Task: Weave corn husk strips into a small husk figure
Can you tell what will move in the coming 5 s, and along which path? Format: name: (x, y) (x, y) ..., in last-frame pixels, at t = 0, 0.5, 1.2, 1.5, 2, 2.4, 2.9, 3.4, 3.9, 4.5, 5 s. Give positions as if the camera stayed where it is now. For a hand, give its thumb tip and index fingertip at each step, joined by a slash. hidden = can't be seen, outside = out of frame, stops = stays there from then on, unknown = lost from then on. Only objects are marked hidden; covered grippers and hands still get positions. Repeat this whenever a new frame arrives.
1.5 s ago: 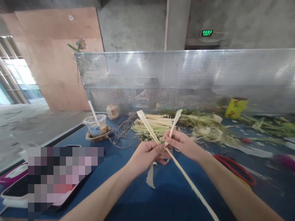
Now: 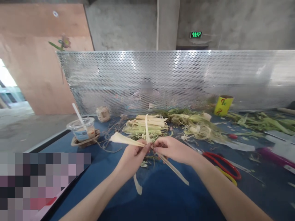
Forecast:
woven corn husk strips: (150, 146) (149, 144) (145, 144) (146, 144) (147, 143) (153, 146) (150, 143) (147, 141) (146, 141) (148, 141) (149, 143)
left hand: (153, 144)/(153, 149) (151, 141)/(156, 141) (144, 137)/(152, 141) (146, 140)/(152, 142) (147, 138)/(152, 139) (156, 145)/(161, 148) (151, 143)/(153, 142) (148, 139)/(151, 137) (148, 139)/(150, 138) (147, 141)/(147, 138) (150, 144)/(150, 142)
right hand: (153, 147)/(155, 152) (155, 147)/(157, 153) (151, 150)/(146, 152) (155, 149)/(153, 154) (157, 149)/(153, 152) (151, 139)/(151, 138) (155, 136)/(154, 140) (149, 140)/(152, 145) (152, 144)/(151, 140) (151, 138)/(150, 139) (151, 141)/(152, 142)

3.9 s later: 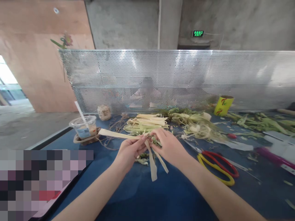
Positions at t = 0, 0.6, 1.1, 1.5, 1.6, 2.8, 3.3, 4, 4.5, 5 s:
woven corn husk strips: (147, 139) (149, 140) (149, 142) (146, 141) (147, 143) (151, 146) (151, 151) (150, 150) (152, 149) (152, 145)
left hand: (149, 137)/(150, 137) (147, 139)/(148, 137) (150, 142)/(150, 141) (147, 143)/(148, 141) (150, 145)/(150, 145) (153, 153)/(155, 152) (155, 155)/(157, 154) (153, 155)/(155, 153) (153, 153)/(154, 152) (153, 151)/(156, 149)
right hand: (152, 143)/(151, 139) (152, 137)/(151, 138) (152, 140)/(153, 141) (155, 145)/(150, 141) (151, 147)/(150, 146) (149, 146)/(153, 139) (150, 147)/(151, 137) (153, 157)/(156, 149) (152, 155)/(158, 149) (152, 145)/(159, 143)

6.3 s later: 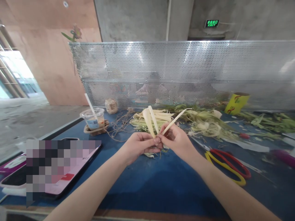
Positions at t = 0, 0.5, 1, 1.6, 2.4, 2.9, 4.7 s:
woven corn husk strips: (157, 136) (154, 137) (158, 140) (161, 146) (162, 148) (161, 147) (155, 162)
red and yellow handled scissors: (218, 159) (218, 159) (218, 159) (218, 159) (218, 159) (218, 159) (230, 166)
left hand: (160, 140)/(162, 141) (162, 145)/(163, 145) (163, 139)/(164, 146) (168, 149)/(168, 158) (164, 143)/(162, 153) (163, 144)/(161, 151) (172, 144)/(175, 150)
right hand: (159, 136)/(161, 133) (161, 140)/(149, 128) (164, 134)/(154, 131) (173, 139)/(157, 137) (167, 146)/(164, 145) (183, 118)/(169, 122) (218, 169)/(217, 161)

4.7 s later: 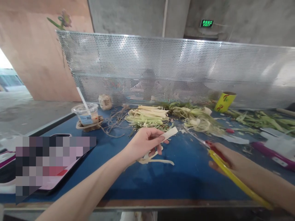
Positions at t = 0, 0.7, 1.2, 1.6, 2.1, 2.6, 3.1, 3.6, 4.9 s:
woven corn husk strips: (150, 155) (154, 156) (172, 150) (170, 147) (158, 142) (139, 136) (138, 132) (140, 136) (148, 132)
red and yellow handled scissors: (216, 156) (215, 158) (242, 159) (226, 157) (204, 154) stops
left hand: (166, 138)/(169, 143) (179, 135)/(181, 141) (204, 132)/(205, 140) (194, 126)/(194, 129) (158, 111)/(160, 112) (136, 112)/(138, 113) (125, 110)/(127, 112) (132, 113)/(134, 112) (136, 115)/(146, 123)
right hand: (206, 159)/(206, 152) (200, 158)/(208, 163) (221, 158)/(231, 167) unknown

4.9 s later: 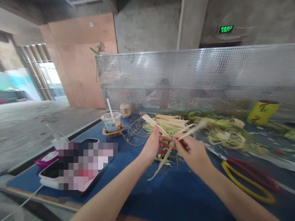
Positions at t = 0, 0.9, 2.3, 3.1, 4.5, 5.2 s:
woven corn husk strips: (172, 143) (166, 135) (171, 142) (179, 147) (189, 154) (187, 153)
left hand: (160, 125)/(169, 133) (171, 132)/(172, 138) (174, 144)/(175, 141) (185, 155)/(187, 159) (191, 154)/(194, 165) (188, 150)/(186, 159)
right hand: (176, 141)/(173, 142) (175, 145)/(167, 143) (182, 147)/(177, 144) (175, 142)/(175, 148) (193, 139)/(181, 130) (199, 149)/(188, 141)

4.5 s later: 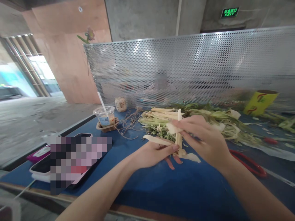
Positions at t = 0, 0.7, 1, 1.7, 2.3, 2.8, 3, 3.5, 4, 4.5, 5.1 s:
woven corn husk strips: (178, 146) (176, 145) (177, 147) (174, 145) (172, 145) (173, 145) (172, 143) (173, 144) (173, 143) stops
left hand: (180, 147)/(183, 157) (177, 143)/(176, 152) (177, 145)/(175, 152) (171, 143)/(172, 152) (172, 142)/(171, 153) (174, 136)/(167, 150) (172, 134)/(168, 149) (174, 152)/(182, 149) (171, 148)/(177, 153) (168, 146)/(179, 145) (174, 151)/(177, 148)
right hand: (182, 131)/(169, 122) (187, 141)/(176, 134) (187, 140)/(172, 136) (183, 137)/(168, 134) (181, 145)/(167, 134) (183, 145)/(177, 145) (184, 142)/(176, 142) (186, 142)/(178, 143) (188, 144)/(175, 144) (188, 145)/(180, 149) (186, 140)/(186, 145)

